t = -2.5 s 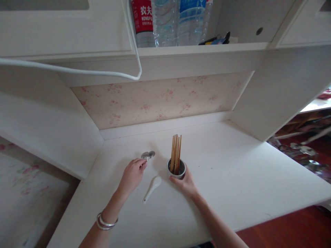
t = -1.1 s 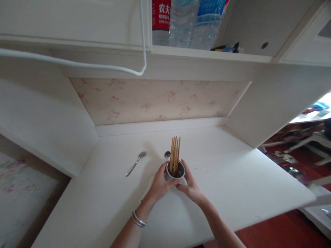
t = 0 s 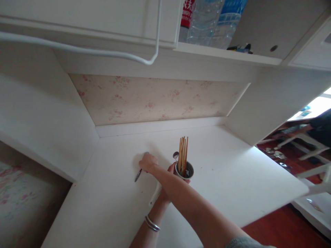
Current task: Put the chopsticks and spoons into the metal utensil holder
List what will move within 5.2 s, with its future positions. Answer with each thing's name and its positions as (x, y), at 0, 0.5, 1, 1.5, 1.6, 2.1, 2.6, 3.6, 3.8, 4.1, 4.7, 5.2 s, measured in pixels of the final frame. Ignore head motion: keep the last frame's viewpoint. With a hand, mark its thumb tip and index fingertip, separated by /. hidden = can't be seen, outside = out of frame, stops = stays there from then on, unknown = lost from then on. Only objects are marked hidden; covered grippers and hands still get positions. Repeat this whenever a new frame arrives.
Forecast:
perforated metal utensil holder: (184, 173) (184, 173) (185, 174) (185, 174) (185, 174) (187, 174) (187, 176) hidden hidden hidden (188, 177) (209, 153)
bunch of wooden chopsticks: (183, 156) (183, 156) (183, 156) (183, 156) (183, 156) (183, 156) (185, 157) (205, 155) (205, 155) (205, 155) (205, 155) (218, 135)
metal spoon: (176, 158) (176, 158) (176, 158) (176, 158) (176, 158) (176, 158) (176, 159) (180, 159) (180, 159) (182, 159) (182, 159) (209, 138)
metal spoon: (140, 172) (160, 166) (195, 159) (194, 158) (194, 158) (190, 162) (190, 162) (194, 163) (194, 163) (194, 163) (194, 163) (219, 143)
white ceramic soup spoon: (155, 195) (155, 195) (155, 195) (155, 195) (155, 195) (155, 195) (160, 186) (179, 151) (182, 157) (184, 166) (182, 172) (208, 146)
right hand: (141, 163)/(143, 164) (156, 168)/(155, 174) (193, 160)/(191, 165) (191, 161)/(186, 161) (191, 161)/(186, 161) (188, 172)/(188, 159) (182, 182)/(184, 165) unknown

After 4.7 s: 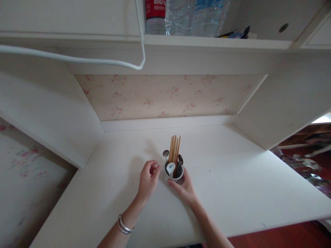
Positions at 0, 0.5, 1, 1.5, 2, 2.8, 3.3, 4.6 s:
perforated metal utensil holder: (174, 175) (201, 152) (206, 151) stops
bunch of wooden chopsticks: (174, 152) (209, 134) (214, 134) stops
metal spoon: (167, 157) (203, 137) (207, 136) stops
metal spoon: (180, 162) (213, 143) (218, 142) stops
white ceramic soup spoon: (171, 169) (204, 145) (209, 144) stops
left hand: (159, 166)/(158, 164) (150, 171)/(147, 174) (152, 173)/(148, 178) (151, 174)/(148, 178) (152, 174)/(147, 180) (153, 175)/(145, 183) stops
right hand: (169, 181)/(175, 165) (199, 153)/(208, 146) (204, 152)/(213, 146) (203, 152)/(212, 145) (212, 158)/(227, 151) (161, 177)/(167, 188) (158, 180)/(164, 190) (157, 181)/(161, 192)

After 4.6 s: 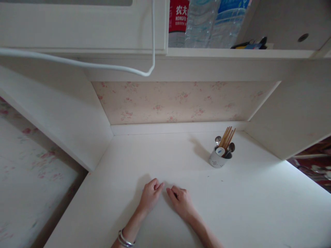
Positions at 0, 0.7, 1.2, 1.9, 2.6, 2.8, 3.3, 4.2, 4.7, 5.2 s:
perforated metal utensil holder: (218, 160) (218, 160) (218, 160) (218, 160) (218, 160) (218, 160) (218, 160) (218, 160) (218, 160) (209, 162)
bunch of wooden chopsticks: (226, 140) (226, 140) (226, 140) (226, 140) (226, 140) (226, 140) (226, 140) (226, 140) (226, 140) (212, 140)
metal spoon: (218, 143) (218, 143) (218, 143) (218, 143) (218, 143) (218, 143) (218, 143) (218, 143) (218, 143) (205, 144)
metal spoon: (230, 149) (230, 149) (230, 149) (230, 149) (230, 149) (230, 149) (230, 149) (230, 149) (230, 149) (217, 150)
white ceramic soup spoon: (220, 152) (220, 152) (220, 152) (220, 152) (220, 152) (220, 152) (220, 152) (220, 152) (220, 152) (210, 153)
left hand: (163, 183)/(156, 190) (163, 183)/(156, 191) (163, 183)/(156, 190) (164, 183)/(156, 190) (164, 183)/(156, 191) (164, 183)/(156, 191) (164, 183)/(156, 191) (164, 183)/(156, 191) (163, 184)/(157, 190) (162, 179)/(161, 181)
right hand: (168, 189)/(172, 201) (167, 189)/(172, 201) (168, 190)/(172, 200) (167, 189)/(171, 200) (167, 189)/(171, 200) (168, 190)/(171, 201) (167, 189)/(171, 200) (172, 184)/(176, 197) (216, 164)/(237, 160) (204, 161)/(208, 157)

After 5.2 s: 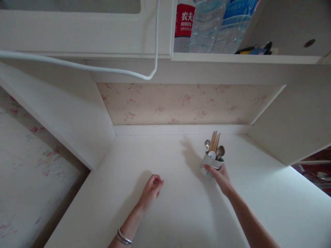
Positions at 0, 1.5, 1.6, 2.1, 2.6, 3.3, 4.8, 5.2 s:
perforated metal utensil holder: (211, 165) (164, 220) (165, 219) (169, 220) (171, 215) (175, 207) (192, 190) (192, 191)
bunch of wooden chopsticks: (214, 143) (150, 172) (148, 171) (156, 179) (157, 179) (133, 158) (133, 151) (132, 151)
metal spoon: (207, 147) (149, 178) (147, 175) (150, 174) (152, 174) (132, 144) hidden (128, 152)
metal spoon: (220, 154) hidden hidden hidden hidden hidden (140, 148) (140, 148)
white ceramic soup spoon: (212, 156) (157, 191) (155, 189) (152, 190) (154, 189) (134, 158) (139, 156) (139, 156)
left hand: (163, 181)/(162, 183) (159, 174)/(156, 168) (156, 171)/(154, 168) (152, 170)/(159, 174) (156, 176)/(157, 170) (139, 146)/(137, 145) (132, 141)/(132, 138) (135, 146)/(131, 145)
right hand: (205, 164)/(210, 160) (168, 208)/(159, 211) (168, 207)/(158, 210) (171, 206)/(162, 216) (174, 201)/(163, 209) (174, 204)/(172, 194) (186, 195)/(192, 184) (186, 196)/(192, 185)

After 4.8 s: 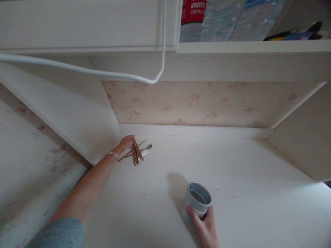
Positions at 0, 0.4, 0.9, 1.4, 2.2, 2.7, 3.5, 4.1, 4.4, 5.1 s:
perforated metal utensil holder: (196, 203) (196, 204) (196, 205) (195, 205) (194, 205) (189, 184) (160, 137) stops
metal spoon: hidden (131, 152) (127, 153) (124, 154) stops
left hand: (135, 141)/(136, 137) (139, 147)/(135, 145) (133, 153)/(136, 150) (129, 150)/(129, 147) (123, 150)/(125, 149) (125, 170)/(126, 166) (127, 199)/(129, 199) (142, 197)/(134, 207) (171, 189)/(161, 200) (169, 189)/(158, 197)
right hand: (189, 206)/(197, 194) (189, 208)/(196, 195) (188, 209)/(196, 196) (187, 209)/(196, 195) (187, 207)/(195, 195) (183, 187)/(192, 177) (156, 142)/(163, 134) (177, 172)/(178, 181) (175, 196)/(180, 210) (175, 197)/(177, 208)

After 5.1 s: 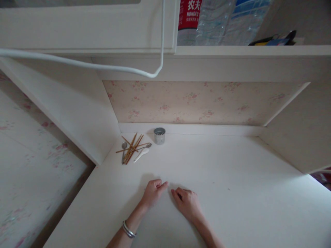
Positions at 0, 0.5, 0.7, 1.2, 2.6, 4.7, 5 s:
bunch of wooden chopsticks: (132, 148) (132, 148) (132, 148) (132, 148) (132, 148) (136, 139) (138, 140)
left hand: (168, 182)/(157, 190) (168, 182)/(157, 190) (168, 182)/(157, 190) (168, 182)/(157, 190) (168, 183)/(158, 191) (147, 144)/(142, 138) (149, 146)/(145, 142)
right hand: (173, 190)/(176, 201) (173, 190)/(176, 201) (174, 190)/(176, 201) (173, 190)/(176, 201) (173, 190)/(176, 200) (174, 186)/(175, 195) (174, 186)/(175, 194)

